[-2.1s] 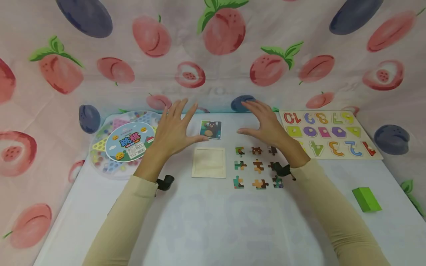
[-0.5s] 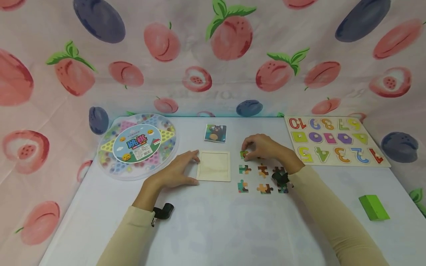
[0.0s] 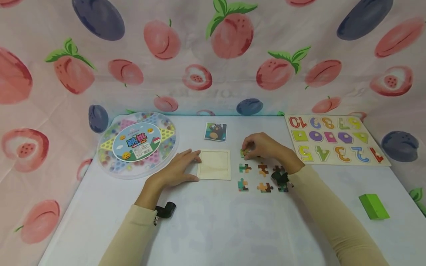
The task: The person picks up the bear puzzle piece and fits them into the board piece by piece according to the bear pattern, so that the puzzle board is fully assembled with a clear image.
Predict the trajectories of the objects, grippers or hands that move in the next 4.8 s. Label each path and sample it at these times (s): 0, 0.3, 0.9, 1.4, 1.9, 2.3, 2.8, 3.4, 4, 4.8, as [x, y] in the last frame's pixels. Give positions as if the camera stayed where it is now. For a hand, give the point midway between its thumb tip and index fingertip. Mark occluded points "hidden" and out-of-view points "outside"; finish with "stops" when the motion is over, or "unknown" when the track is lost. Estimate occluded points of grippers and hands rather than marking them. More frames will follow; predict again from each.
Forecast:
green corner puzzle piece: [244, 153] [239, 148] [221, 145] [210, 151] [206, 154] stops
right hand: [244, 155] [240, 149] [221, 145] [212, 151] [208, 156] [207, 157] [207, 157] [207, 157] [209, 156] [249, 137]

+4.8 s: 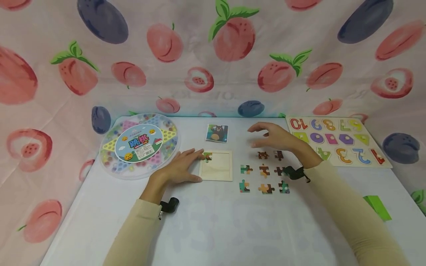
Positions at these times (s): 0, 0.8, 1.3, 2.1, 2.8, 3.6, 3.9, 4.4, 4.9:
bear face puzzle piece: [263, 155] [263, 155] [262, 155] [251, 143] [226, 151] [215, 154] stops
right hand: [250, 138] [263, 155] [262, 156] [252, 144] [227, 151] [216, 154] [217, 155] stops

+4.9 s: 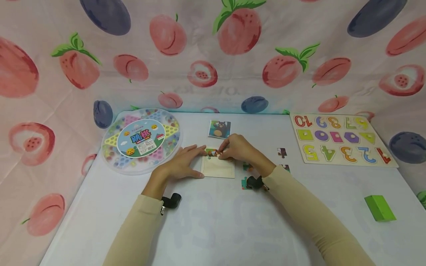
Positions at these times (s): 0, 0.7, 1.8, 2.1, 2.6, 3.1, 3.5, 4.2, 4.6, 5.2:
dark brown corner puzzle piece: [282, 152] [282, 152] [282, 152] [282, 152] [282, 152] [283, 151] [283, 151] [282, 147] [273, 145] [246, 145]
right hand: [219, 155] [220, 154] [256, 134] [273, 134] [279, 144] [280, 150] [280, 152] [279, 150] [270, 145] [246, 146]

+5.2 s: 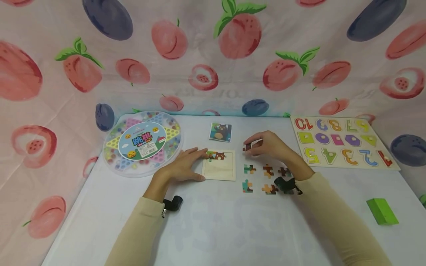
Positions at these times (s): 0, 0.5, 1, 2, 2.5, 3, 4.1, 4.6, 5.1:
dark brown corner puzzle piece: [247, 148] [234, 151] [228, 154] stops
right hand: [247, 148] [233, 151] [228, 155] [227, 157] [227, 157] [227, 158] [244, 159] [250, 167] [250, 170]

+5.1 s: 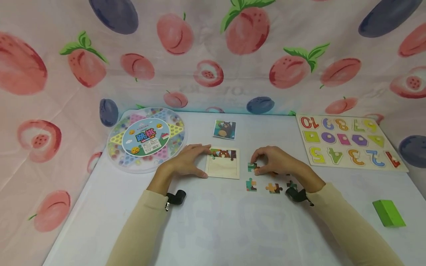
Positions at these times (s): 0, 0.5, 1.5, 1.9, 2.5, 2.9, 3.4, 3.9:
teal and green edge puzzle piece: [253, 167] [252, 168] [251, 165] [246, 160] [228, 159] [221, 161] [215, 160] [212, 160]
right hand: [254, 169] [254, 169] [253, 169] [247, 161] [231, 158] [223, 159] [217, 160] [215, 161]

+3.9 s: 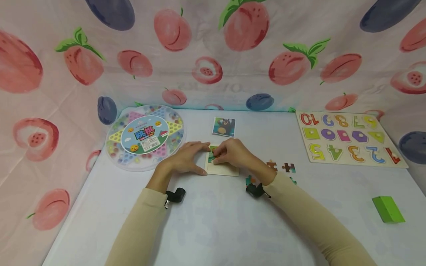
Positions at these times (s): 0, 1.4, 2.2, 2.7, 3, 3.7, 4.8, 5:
right hand: [214, 159] [214, 159] [234, 144] [263, 148] [270, 157] [271, 165] [270, 169] [271, 169]

